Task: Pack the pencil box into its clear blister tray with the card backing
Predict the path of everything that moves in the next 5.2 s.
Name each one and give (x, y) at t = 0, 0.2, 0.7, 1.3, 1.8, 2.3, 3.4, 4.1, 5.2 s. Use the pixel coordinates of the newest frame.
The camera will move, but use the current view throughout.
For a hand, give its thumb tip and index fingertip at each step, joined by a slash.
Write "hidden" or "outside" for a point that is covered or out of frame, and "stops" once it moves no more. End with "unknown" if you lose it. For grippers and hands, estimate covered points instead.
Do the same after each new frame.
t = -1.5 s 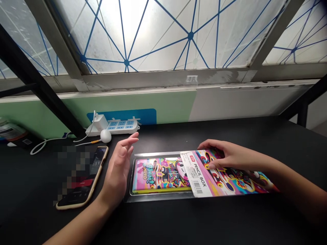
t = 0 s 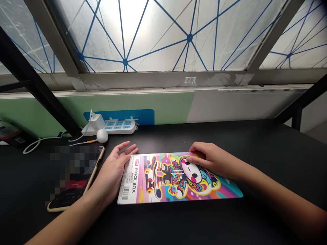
colorful printed card backing: (179, 178) (179, 177) (169, 164) (166, 179) (169, 184) (171, 181) (172, 170) (179, 171) (176, 171)
colorful cartoon pencil box: hidden hidden (167, 148) (166, 163) (168, 168) (170, 165) hidden hidden hidden
clear plastic blister tray: hidden hidden hidden (166, 162) (168, 169) (170, 166) hidden hidden hidden
left hand: (133, 154)/(130, 143) (131, 153)/(131, 144) (119, 139)/(125, 147) (136, 159)/(139, 167) (148, 183)/(154, 158) (146, 176)/(157, 157) (147, 182)/(145, 177) (151, 201)/(153, 155) (148, 199)/(148, 152)
right hand: (186, 158)/(194, 159) (187, 155)/(194, 157) (193, 154)/(201, 151) (196, 172)/(188, 164) (193, 183)/(173, 165) (187, 176)/(183, 147) (192, 179)/(180, 168) (164, 231)/(151, 170) (182, 228)/(155, 171)

